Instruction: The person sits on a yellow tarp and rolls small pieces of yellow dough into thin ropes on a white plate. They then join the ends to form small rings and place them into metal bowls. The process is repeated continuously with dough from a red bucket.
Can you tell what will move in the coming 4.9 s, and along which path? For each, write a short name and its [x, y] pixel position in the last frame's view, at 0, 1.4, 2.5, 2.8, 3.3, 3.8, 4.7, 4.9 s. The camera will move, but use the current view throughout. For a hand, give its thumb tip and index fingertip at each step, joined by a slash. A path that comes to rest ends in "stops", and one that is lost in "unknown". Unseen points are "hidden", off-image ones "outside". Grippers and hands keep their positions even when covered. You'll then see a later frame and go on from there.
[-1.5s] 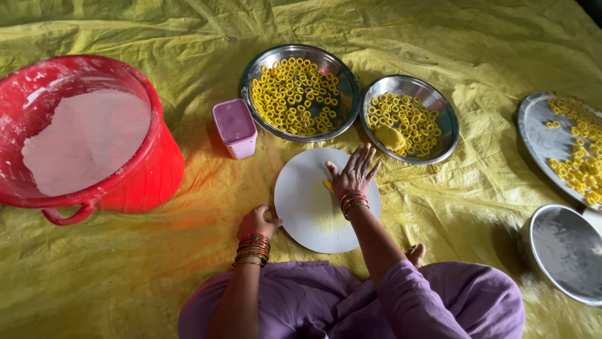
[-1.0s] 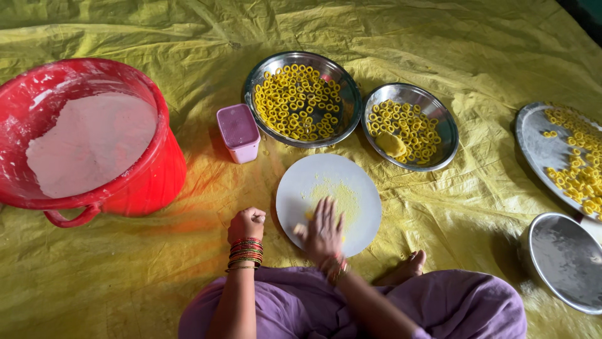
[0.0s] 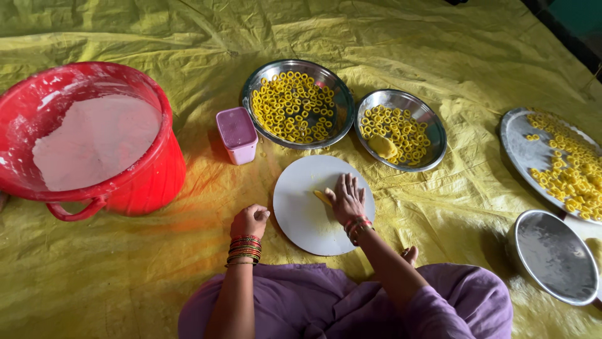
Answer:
long yellow dough rope: [324, 198] [291, 227] [325, 224] [325, 224] [324, 210] [324, 197] [317, 210] [317, 220]
short yellow dough piece: hidden [314, 216] [316, 178] [316, 168] stops
left hand: [268, 210]/[265, 211] [291, 210]/[292, 208] [284, 218]/[293, 204] [284, 219]/[278, 202] [286, 228]/[272, 198] [286, 227]/[273, 198] [283, 225]/[273, 197] [280, 217]/[271, 198]
right hand: [326, 189]/[344, 173] [319, 225]/[318, 219] [307, 179]/[311, 157] [315, 193]/[328, 162] [312, 183]/[341, 160] [310, 209]/[333, 183] [303, 237]/[322, 207] [293, 253]/[313, 219]

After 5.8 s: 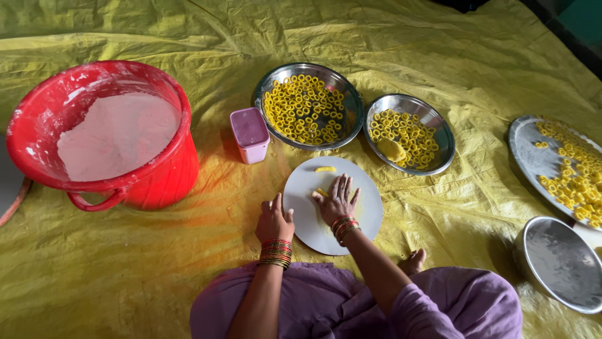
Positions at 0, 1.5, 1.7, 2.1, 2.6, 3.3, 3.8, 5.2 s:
long yellow dough rope: [325, 195] hidden [318, 211] [329, 207] [334, 197] [340, 201] [333, 219] [329, 210]
right hand: [312, 197]/[339, 177] [303, 224]/[330, 198] [305, 231]/[326, 203] [314, 214]/[343, 193] [332, 195]/[362, 177] [345, 198]/[375, 185] [328, 231]/[357, 211] [315, 221]/[342, 199]

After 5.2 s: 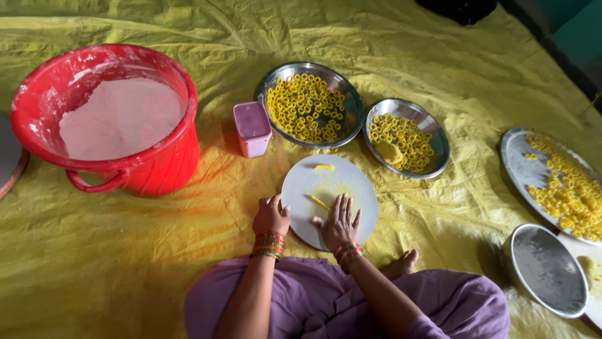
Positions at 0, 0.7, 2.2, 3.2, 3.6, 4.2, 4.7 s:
long yellow dough rope: [327, 207] [329, 224] [333, 210] [324, 219] [332, 211] [329, 220] [329, 220]
left hand: [289, 206]/[279, 194] [282, 200]/[273, 188] stops
right hand: [313, 217]/[340, 197] [298, 228]/[319, 202] [308, 201]/[338, 185] [286, 229]/[308, 202] [287, 210]/[310, 186] [285, 228]/[299, 200] [283, 225]/[296, 198]

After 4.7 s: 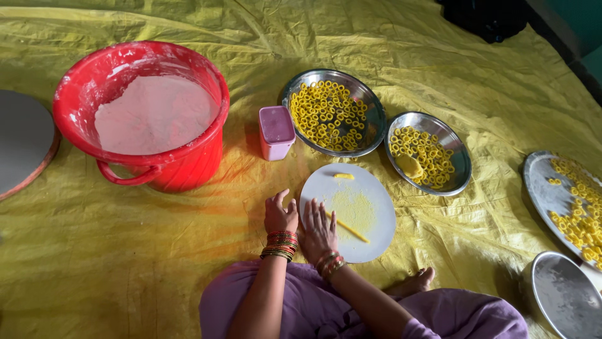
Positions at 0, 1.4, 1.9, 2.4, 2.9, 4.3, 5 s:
long yellow dough rope: [342, 224] [337, 222] [340, 227] [350, 210] [353, 202] stops
right hand: [296, 226]/[310, 199] [305, 229]/[329, 205] [313, 249]/[335, 221] [326, 220]/[353, 203] [341, 202]/[366, 187] [357, 217]/[384, 198] [359, 227]/[384, 206]

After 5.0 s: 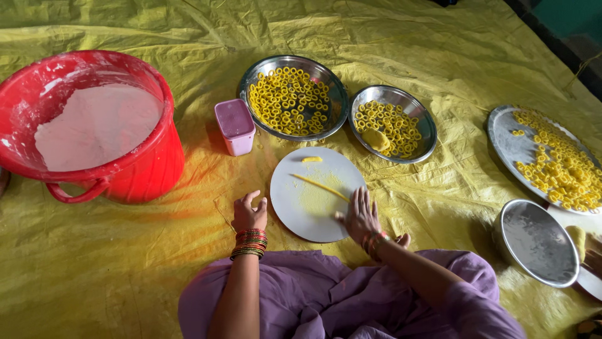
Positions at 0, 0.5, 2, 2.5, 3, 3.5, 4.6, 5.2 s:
right hand: [333, 214]/[356, 190] [349, 185]/[360, 169] [321, 204]/[343, 179] [319, 198]/[341, 176] [315, 214]/[336, 189] [312, 214]/[333, 190] [302, 211]/[324, 187] [294, 201]/[318, 178]

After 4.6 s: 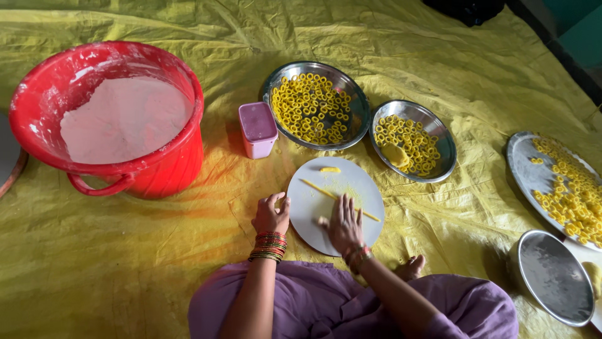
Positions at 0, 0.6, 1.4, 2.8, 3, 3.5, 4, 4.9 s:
long yellow dough rope: [339, 200] [339, 199] [331, 216] [328, 218] [330, 212] [331, 212] [333, 211] [333, 224]
right hand: [318, 218]/[341, 196] [311, 208]/[336, 186] [299, 237]/[317, 208] [285, 215]/[296, 184] [288, 206]/[302, 179] [294, 204]/[317, 175] [298, 207]/[322, 180] [296, 243]/[322, 213]

